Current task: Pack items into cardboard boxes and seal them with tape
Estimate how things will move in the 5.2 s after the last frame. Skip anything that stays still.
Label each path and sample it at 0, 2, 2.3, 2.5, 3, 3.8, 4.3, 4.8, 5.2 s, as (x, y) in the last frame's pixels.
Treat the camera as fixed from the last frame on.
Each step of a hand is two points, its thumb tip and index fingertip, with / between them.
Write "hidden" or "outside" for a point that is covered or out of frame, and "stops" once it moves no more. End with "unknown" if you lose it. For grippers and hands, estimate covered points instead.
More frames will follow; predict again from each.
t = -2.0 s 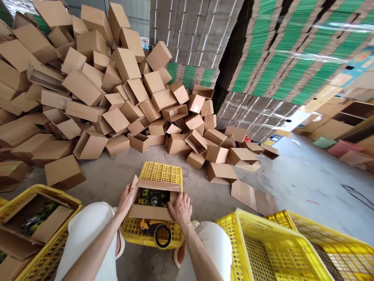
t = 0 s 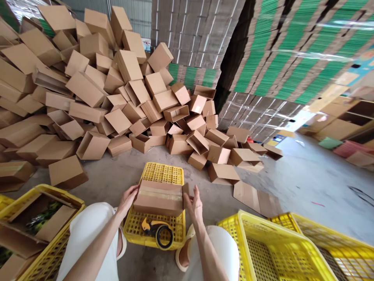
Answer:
right hand: (186, 194)/(193, 186) (175, 206)/(173, 186) (173, 206)/(175, 182) (172, 204)/(174, 183) (190, 194)/(187, 191) (181, 202)/(183, 188) (182, 185)/(185, 179) (179, 193)/(175, 194) (179, 194)/(176, 194)

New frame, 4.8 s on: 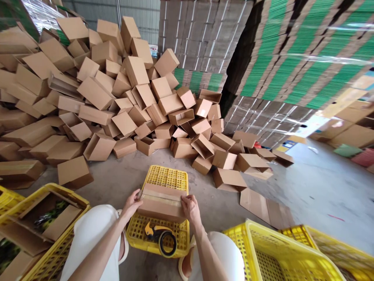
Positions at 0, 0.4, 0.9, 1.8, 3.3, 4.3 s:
left hand: (144, 200)/(141, 190) (143, 197)/(144, 192) (143, 192)/(144, 193) (143, 192)/(141, 192) (150, 194)/(138, 185) (151, 207)/(143, 188)
right hand: (183, 199)/(180, 200) (183, 199)/(180, 199) (186, 201)/(184, 198) (186, 203)/(187, 202) (182, 201)/(190, 194) (176, 211)/(190, 199)

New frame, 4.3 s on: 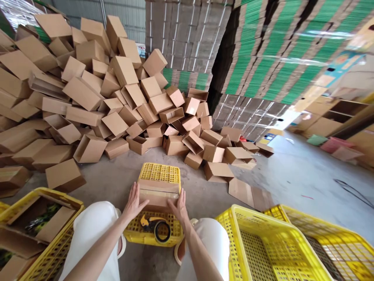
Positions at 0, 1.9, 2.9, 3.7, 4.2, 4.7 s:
yellow tape dispenser: (157, 228) (168, 194) (160, 181) (159, 183) stops
left hand: (146, 199)/(137, 183) (138, 178)/(142, 188) (147, 174)/(146, 176) (149, 180)/(150, 180) (147, 177)/(151, 178) (147, 176)/(150, 178)
right hand: (169, 200)/(182, 189) (171, 197)/(169, 189) (163, 178)/(160, 170) (161, 179)/(156, 176) (157, 186)/(153, 180) (157, 180)/(153, 176)

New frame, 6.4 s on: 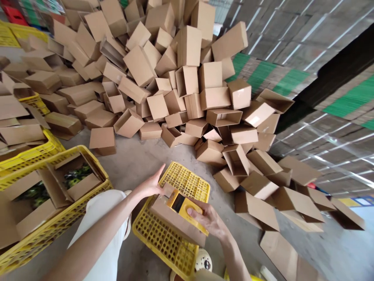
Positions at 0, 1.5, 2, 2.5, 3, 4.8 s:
small brown cardboard box: (175, 216) (170, 214) (175, 218) (179, 221) (182, 223) (186, 226)
yellow tape dispenser: (187, 211) hidden (174, 201) (178, 203) (180, 206) (185, 210)
left hand: (166, 193)/(166, 170) (160, 188)/(155, 189) (162, 196)/(158, 192) unknown

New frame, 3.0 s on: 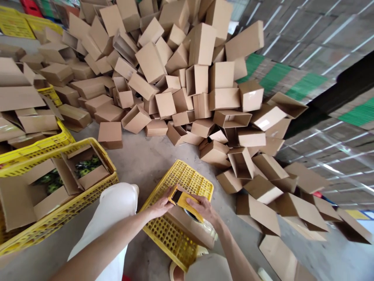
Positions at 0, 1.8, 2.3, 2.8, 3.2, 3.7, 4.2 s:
small brown cardboard box: (187, 220) (191, 222) (192, 222) (196, 227) (196, 226) (197, 228) (190, 220)
yellow tape dispenser: (187, 204) (192, 207) (201, 215) (207, 222) (210, 227) (211, 229) (202, 223)
left hand: (175, 203)/(178, 188) (178, 206)/(182, 192) (176, 206)/(178, 189) (180, 227)/(188, 203) (178, 227)/(188, 204) (182, 233)/(190, 208) (167, 209)/(182, 199)
right hand: (187, 199)/(183, 199) (188, 201)/(185, 203) (198, 210)/(195, 213) unknown

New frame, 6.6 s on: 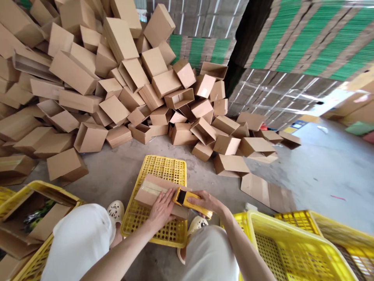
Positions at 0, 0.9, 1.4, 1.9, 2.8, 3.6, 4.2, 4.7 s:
small brown cardboard box: (162, 197) (163, 198) (162, 197) (164, 198) (165, 198) (162, 198) (167, 213) (147, 208)
yellow tape dispenser: (192, 202) (203, 208) (209, 212) (212, 214) (222, 220) (217, 221) (192, 204) (154, 190)
left hand: (174, 216)/(178, 194) (182, 221)/(184, 197) (180, 219)/(185, 201) (184, 221)/(191, 201) (184, 220)/(193, 204) (184, 227)/(196, 196) (161, 217)/(167, 176) (147, 196)/(142, 177)
right hand: (187, 201)/(188, 201) (197, 204)/(197, 207) (205, 210)/(202, 210) (208, 213)/(205, 211) (218, 217)/(213, 217) (213, 217)/(211, 219) (183, 202)/(185, 202) (141, 184)/(154, 187)

